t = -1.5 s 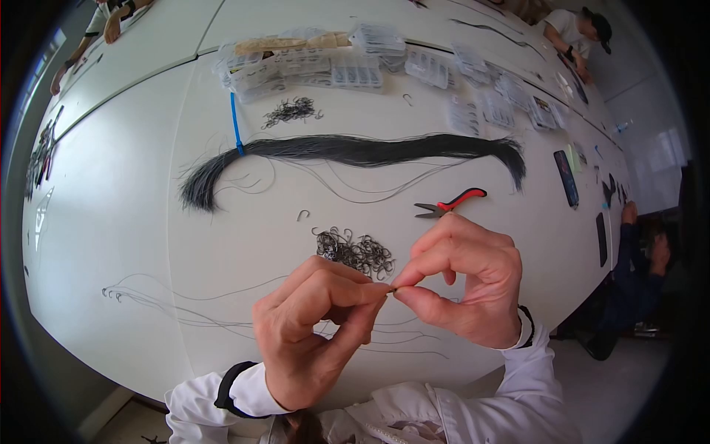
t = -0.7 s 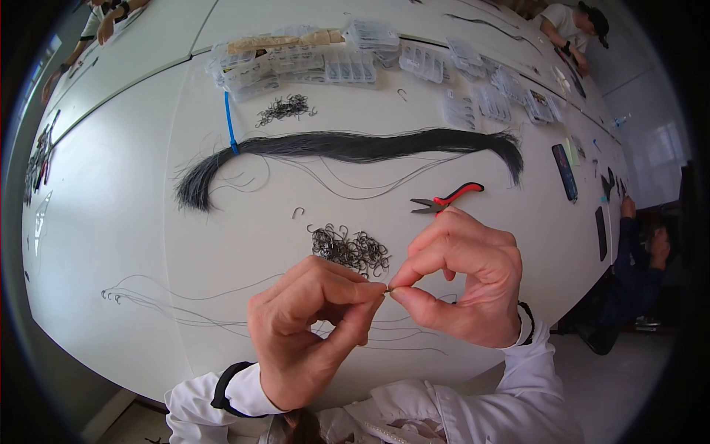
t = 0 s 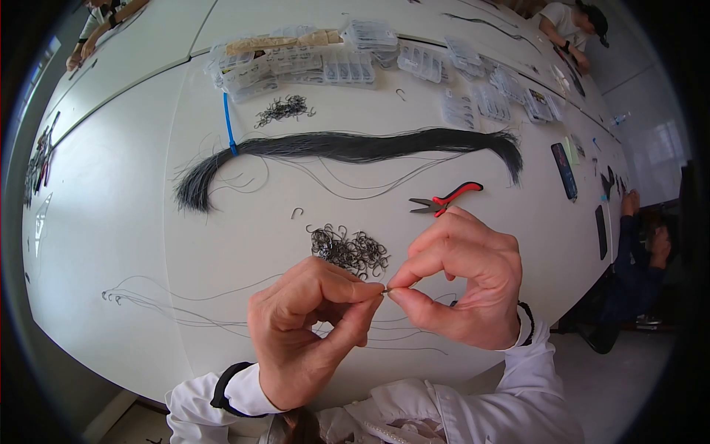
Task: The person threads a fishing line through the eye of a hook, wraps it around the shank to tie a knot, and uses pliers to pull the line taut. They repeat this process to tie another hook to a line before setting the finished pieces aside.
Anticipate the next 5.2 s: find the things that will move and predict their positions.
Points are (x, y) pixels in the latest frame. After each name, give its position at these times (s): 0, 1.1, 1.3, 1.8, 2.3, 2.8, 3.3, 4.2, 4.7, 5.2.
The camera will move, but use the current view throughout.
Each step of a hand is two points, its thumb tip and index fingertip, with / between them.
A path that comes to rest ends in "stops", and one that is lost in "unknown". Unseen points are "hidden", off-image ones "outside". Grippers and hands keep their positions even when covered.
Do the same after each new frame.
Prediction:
small metal fishing hook: (385, 290) (373, 287) (368, 295) (370, 309) (347, 289) (323, 209) (266, 141) (448, 246) (440, 252) (434, 251)
thin dark fishing line strand: (387, 291) (390, 287) (373, 298) (354, 363) (344, 317) (297, 329) (275, 332) (448, 242) (450, 239) (436, 250)
left hand: (364, 302)/(369, 296) (359, 295)/(359, 288) (357, 301)/(354, 304) (356, 315)/(357, 317) (334, 301)/(337, 298) (313, 213)/(311, 208) (245, 141)/(260, 145) (427, 256)/(423, 246) (443, 272)/(431, 245) (425, 255)/(410, 254)
right hand: (403, 288)/(408, 283) (399, 308)/(407, 266) (381, 334)/(380, 283) (371, 365)/(368, 352) (352, 325)/(338, 279) (347, 382)/(323, 385) outside (466, 246)/(484, 242) (463, 245)/(492, 237) (450, 247)/(477, 245)

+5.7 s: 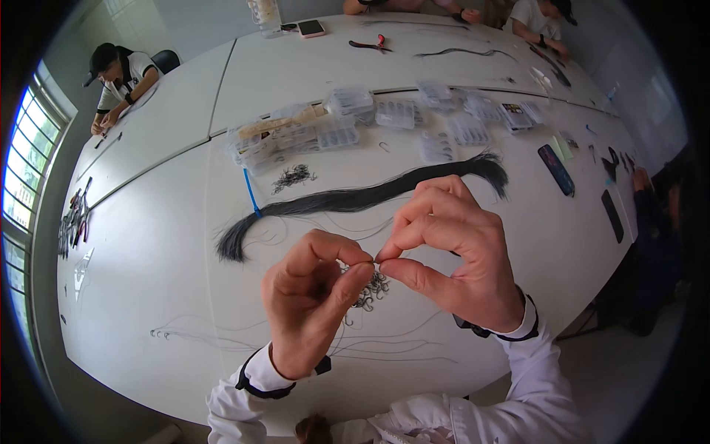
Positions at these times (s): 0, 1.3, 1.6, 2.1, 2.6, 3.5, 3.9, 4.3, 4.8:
small metal fishing hook: (375, 262) (386, 271) (388, 270) (389, 272) (384, 272) (388, 282) stops
thin dark fishing line strand: (377, 262) (387, 271) (389, 270) (390, 272) (386, 272) (390, 283) stops
left hand: (365, 265)/(355, 264) (366, 269)/(369, 269) (379, 274)/(370, 269) (380, 279)/(371, 275) (375, 274)/(370, 272) (362, 293)/(377, 281) (363, 289)/(379, 280) (361, 294)/(378, 282) (376, 282)/(375, 276)
right hand: (386, 271)/(392, 253) (396, 275)/(395, 265) (397, 272)/(398, 266) (398, 276)/(400, 267) (397, 274)/(397, 267) (401, 285)/(401, 279) (401, 281)/(406, 278) stops

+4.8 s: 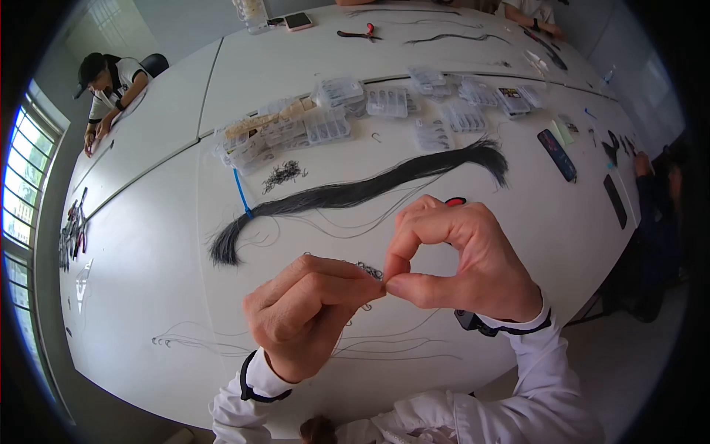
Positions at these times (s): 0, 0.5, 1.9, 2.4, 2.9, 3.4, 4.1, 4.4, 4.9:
red and black pliers: (454, 202) (454, 202) (454, 202) (454, 202) (454, 202) (454, 202) (454, 202) (454, 202) (436, 226)
small metal fishing hook: (384, 286) (383, 278) (379, 280) (377, 279) (380, 282) (364, 276) (377, 283) (365, 279) (357, 277)
thin dark fishing line strand: (385, 286) (384, 278) (380, 280) (379, 279) (383, 282) (378, 271) (385, 283) (379, 279) (371, 277)
left hand: (367, 287)/(365, 282) (370, 284)/(365, 280) (373, 285)/(364, 281) (369, 281)/(362, 275) (364, 284)/(367, 283) (355, 278)/(350, 280) (363, 279)/(365, 281) (346, 280)/(346, 282) (336, 283)/(338, 280)
right hand: (396, 288)/(401, 285) (392, 279)/(397, 276) (396, 283)/(399, 279) (389, 283)/(393, 277) (397, 278)/(400, 276) (448, 268)/(443, 219) (397, 289)/(400, 279) (451, 270)/(434, 207) (462, 239)/(449, 214)

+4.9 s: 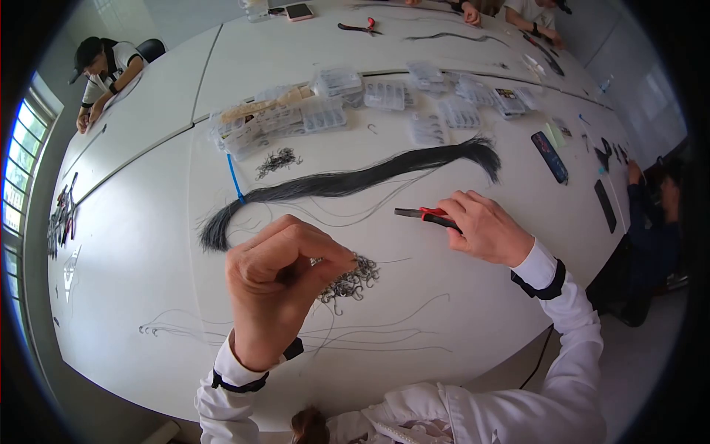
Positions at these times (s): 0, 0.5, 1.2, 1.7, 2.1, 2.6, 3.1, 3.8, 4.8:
red and black pliers: (433, 215) (446, 262) (444, 264) (447, 266) (451, 272) (515, 224) (553, 190) (570, 194) (422, 203)
small metal fishing hook: (356, 262) (345, 263) (349, 264) (352, 267) (351, 269) (261, 267) (243, 276) (242, 280) (369, 327)
thin dark fishing line strand: (369, 262) (362, 264) (368, 264) (373, 269) (376, 272) (351, 242) (372, 225) (386, 229) (393, 335)
left hand: (334, 268)/(338, 264) (323, 261)/(329, 260) (330, 260)/(337, 260) (329, 272)/(334, 267) (337, 268)/(334, 269) (251, 272)/(244, 274) (237, 278)/(231, 283) (234, 280)/(227, 285) (361, 329)/(353, 325)
right hand: (455, 232)/(443, 207) (483, 282)/(451, 269) (486, 282)/(458, 269) (488, 280)/(466, 270) (494, 288)/(474, 278) (535, 239)/(520, 236) (562, 191)/(561, 204) (575, 195)/(575, 209) (443, 215)/(438, 186)

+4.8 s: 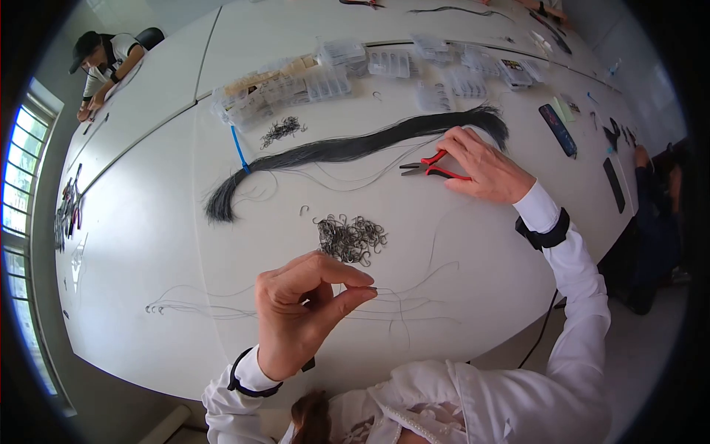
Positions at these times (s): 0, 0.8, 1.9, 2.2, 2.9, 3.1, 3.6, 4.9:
small metal fishing hook: (376, 289) (361, 277) (361, 268) (363, 269) (362, 269) (361, 270) (358, 269) (356, 276)
thin dark fishing line strand: (402, 297) (388, 291) (380, 288) (380, 290) (381, 293) (381, 293) (377, 293) (377, 302)
left hand: (368, 292)/(359, 287) (357, 282)/(337, 262) (347, 279)/(343, 273) (354, 280)/(347, 278) (349, 278)/(347, 271) (347, 277)/(343, 272) (344, 275)/(339, 273) (344, 280)/(338, 276)
right hand: (451, 180)/(446, 150) (371, 281)/(369, 267) (377, 266)/(372, 258) (378, 267)/(372, 260) (378, 266)/(377, 260) (379, 267)/(374, 260) (373, 269)/(368, 259) (372, 272)/(370, 267)

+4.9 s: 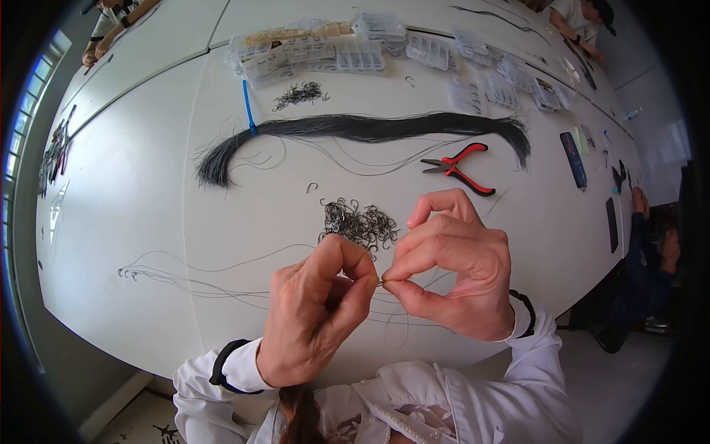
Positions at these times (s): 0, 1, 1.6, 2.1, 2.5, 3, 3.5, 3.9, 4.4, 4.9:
left hand: (362, 282)/(357, 277) (376, 289)/(373, 288) (378, 293)/(372, 292) (375, 292)/(371, 287) (372, 288)/(368, 285) (380, 289)/(373, 272) (381, 293)/(375, 274) (377, 288)/(369, 283) (369, 289)/(374, 283) (368, 287)/(374, 276)
right hand: (397, 278)/(401, 274) (409, 283)/(405, 264) (412, 279)/(413, 273) (407, 283)/(407, 269) (399, 281)/(402, 267) (403, 277)/(405, 274) (399, 273)/(403, 275) (397, 280)/(403, 279) stops

